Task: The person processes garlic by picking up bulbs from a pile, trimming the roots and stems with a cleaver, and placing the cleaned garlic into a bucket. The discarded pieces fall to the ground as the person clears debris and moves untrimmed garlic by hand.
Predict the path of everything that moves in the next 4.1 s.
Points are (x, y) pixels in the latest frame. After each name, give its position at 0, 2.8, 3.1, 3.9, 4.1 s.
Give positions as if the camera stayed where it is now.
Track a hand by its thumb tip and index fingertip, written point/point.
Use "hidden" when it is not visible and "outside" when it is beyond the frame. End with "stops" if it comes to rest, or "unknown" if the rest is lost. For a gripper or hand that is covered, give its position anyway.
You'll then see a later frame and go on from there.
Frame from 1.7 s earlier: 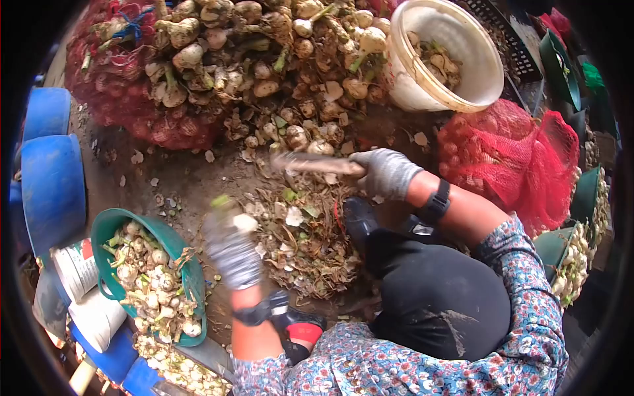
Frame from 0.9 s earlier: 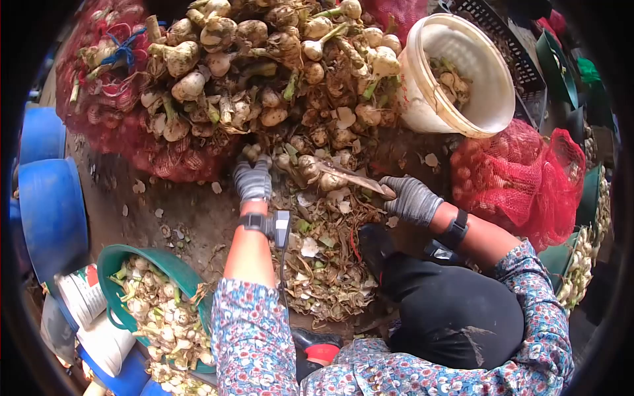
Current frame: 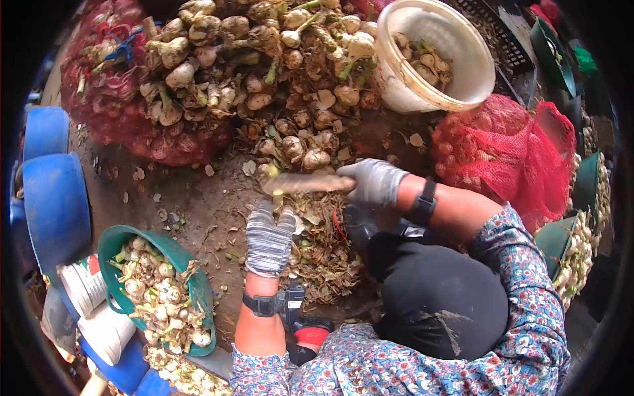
steel cleaver: (307, 183) (298, 233) (312, 183) (347, 154) (358, 162)
small garlic bulb: (276, 205) (288, 205) (292, 216) hidden hidden
left hand: (286, 210)/(280, 207) (298, 235)/(293, 214) (315, 226)/(293, 205) (273, 173)/(262, 160) (267, 166)/(260, 161)
right hand: (347, 195)/(340, 185) (352, 210)/(341, 202) (360, 188)/(354, 180) (374, 178)/(375, 167) (380, 184)/(385, 172)

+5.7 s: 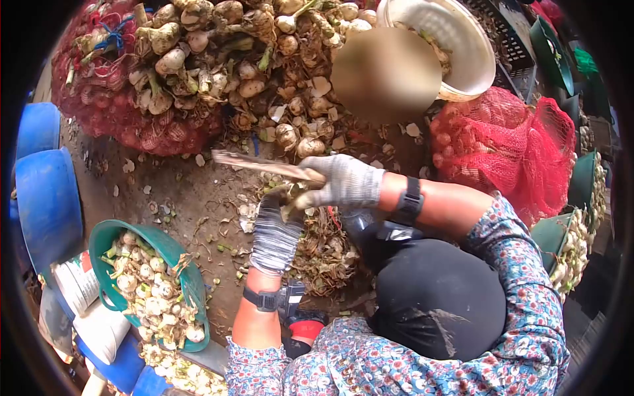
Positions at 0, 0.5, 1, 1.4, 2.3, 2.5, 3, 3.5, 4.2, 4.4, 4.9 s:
steel cleaver: (266, 166) (291, 152) (278, 216) (283, 226) (340, 123) (340, 123) (328, 148) (336, 153) (297, 148) (268, 133) (290, 161)
small garlic bulb: (287, 201) (261, 195) (276, 194) (279, 195) (138, 307) hidden hidden hidden hidden hidden hidden
dirt-streaked garlic bulb: (286, 137) (286, 137) (286, 137) (286, 137) (286, 137) (286, 137) (291, 161) (292, 183) (297, 192) (289, 201) (276, 192)
left hand: (297, 207)/(286, 189) (272, 199)/(271, 182) (288, 210)/(274, 189) (290, 210)/(279, 189) (135, 294)/(136, 276) (250, 157)/(245, 147) (304, 170)/(290, 159) (304, 195)/(291, 185) (304, 208)/(290, 197) (308, 206)/(275, 170) (282, 209)/(279, 182)
right hand: (300, 205)/(302, 178) (304, 186)/(323, 191) (334, 204)/(326, 196) (338, 206)/(329, 200) (375, 151)/(374, 141) (368, 153)/(368, 142) (360, 169)/(361, 158) (365, 169)/(365, 159) (326, 186)/(332, 161) (298, 179)/(305, 168) (324, 182)/(324, 168)

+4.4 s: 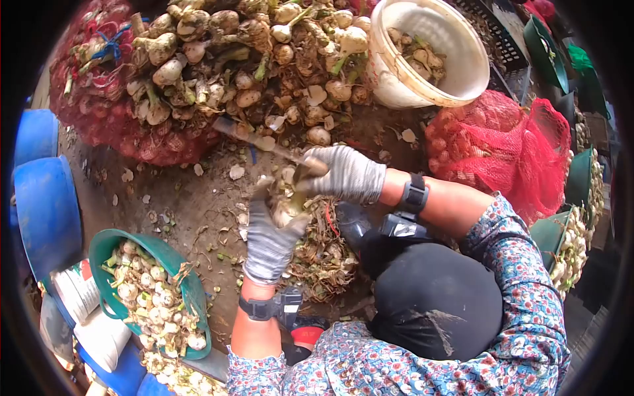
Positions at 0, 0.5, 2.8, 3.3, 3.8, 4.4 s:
steel cleaver: (266, 144) (288, 170) (349, 124) (294, 212) (290, 214) (303, 120)
dirt-streaked garlic bulb: (287, 210) (275, 201) hidden hidden hidden hidden
left hand: (306, 215)/(273, 180) (281, 219)/(277, 191) (331, 175)/(332, 167) (300, 208)/(295, 194) (300, 214)/(292, 202) (298, 222)/(269, 184)
right hand: (296, 188)/(303, 178) (321, 190)/(321, 177) (362, 151)/(362, 141) (353, 203)/(340, 191) (342, 203)/(333, 189) (310, 169)/(316, 182)

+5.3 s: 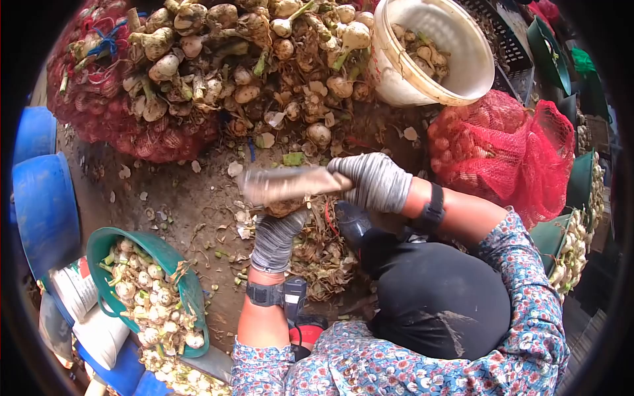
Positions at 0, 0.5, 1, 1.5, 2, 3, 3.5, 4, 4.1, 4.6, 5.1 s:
steel cleaver: (292, 184) (295, 226) (288, 235) (341, 148) (354, 141) (333, 148) (293, 140) (279, 228) (280, 228) (340, 136) (335, 128)
large garlic bulb: (283, 205) (291, 196) (275, 203) (167, 289) hidden hidden hidden hidden hidden hidden hidden
large round garlic bulb: (318, 135) (318, 135) (318, 135) (318, 135) (317, 137) (315, 208) (280, 190) (280, 194) (280, 195) (266, 240) hidden
left hand: (301, 212)/(280, 187) (301, 224)/(289, 207) (291, 229)/(278, 211) (186, 303)/(175, 270) (324, 149)/(312, 138) (318, 218)/(311, 202) (299, 208)/(291, 178) (261, 232)/(266, 219) (255, 225)/(265, 212) (267, 252)/(252, 232) (205, 188)/(205, 172)
right hand: (337, 192)/(335, 180) (346, 201)/(343, 197) (346, 213)/(338, 203) (375, 163)/(375, 155) (374, 164)/(376, 158) (352, 185)/(357, 173) (305, 177)/(313, 187) (335, 202)/(329, 196) (335, 203)/(329, 197) (365, 153)/(365, 143) (367, 156)/(364, 144)

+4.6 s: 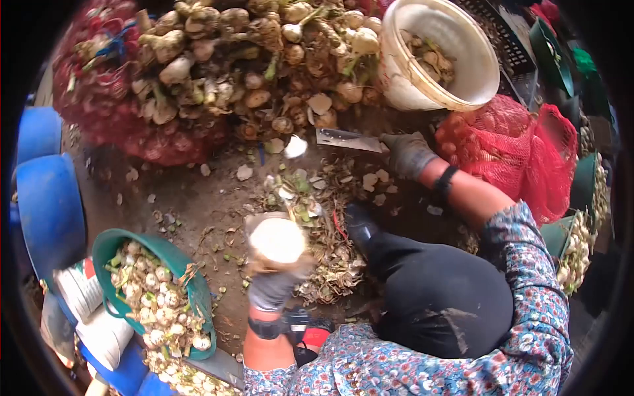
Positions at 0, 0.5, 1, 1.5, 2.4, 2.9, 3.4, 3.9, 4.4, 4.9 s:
steel cleaver: (350, 141) (344, 133) (350, 136) (353, 134) (305, 231) (316, 151) (302, 208) (328, 169) (346, 138) (333, 183)
garlic bulb with roots: (282, 125) (282, 125) (300, 175) (300, 160) (298, 204) (308, 202) (292, 184) (284, 232) hidden hidden
small brownish garlic bulb: hidden hidden hidden (318, 156) (318, 156) (318, 156) (318, 156) (318, 156) (318, 156) (316, 170)
left hand: (279, 255)/(263, 235) (218, 191)/(217, 176) (320, 209)/(313, 183) (319, 183)/(321, 165) (313, 230)/(299, 205) (333, 211)/(305, 185) (301, 199)/(296, 186) (274, 222)/(271, 212) (292, 183)/(279, 173) (308, 177)/(311, 169)
right hand: (374, 157)/(374, 148) (376, 161)/(373, 149) (378, 160)/(376, 151) (382, 161)/(381, 151) (358, 211)/(346, 202) (345, 194)/(346, 185) (352, 208)/(339, 184) (367, 186)/(368, 179) (375, 168)/(374, 160) (378, 187)/(373, 177)

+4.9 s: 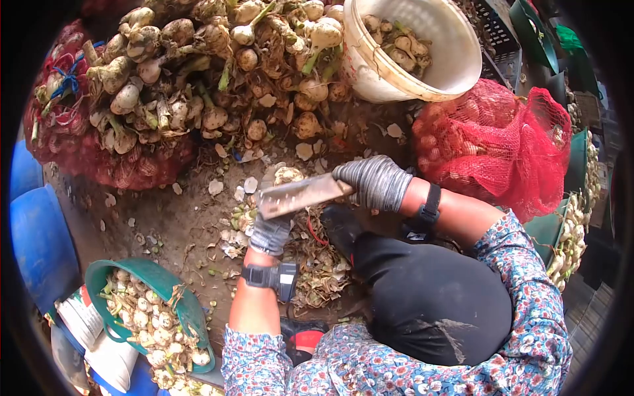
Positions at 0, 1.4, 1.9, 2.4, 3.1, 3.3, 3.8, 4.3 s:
steel cleaver: (303, 194) (273, 226) (321, 157) (328, 141) (358, 149) (357, 142) (322, 176) (281, 156)
small brownish garlic bulb: (287, 178) (266, 197) (145, 340) hidden hidden hidden hidden hidden
brown garlic bulb: (257, 130) (257, 130) (257, 130) (251, 122) (384, 75) hidden hidden hidden
muddy garlic bulb: (306, 125) (306, 125) (306, 125) (306, 125) (308, 124) (309, 124) (277, 169) (285, 206)
left hand: (278, 188)/(282, 176) (280, 211)/(272, 195) (133, 342)/(130, 321) (265, 139)/(250, 117) (308, 86)/(331, 68) (314, 133)/(309, 112) (285, 180)/(284, 169) (297, 219)/(287, 198)
right hand: (352, 193)/(345, 183) (318, 228)/(303, 200) (358, 180)/(357, 171) (359, 166)/(359, 159) (368, 171)/(369, 161) (374, 171)/(377, 165) (362, 196)/(357, 179) (313, 200)/(317, 180)

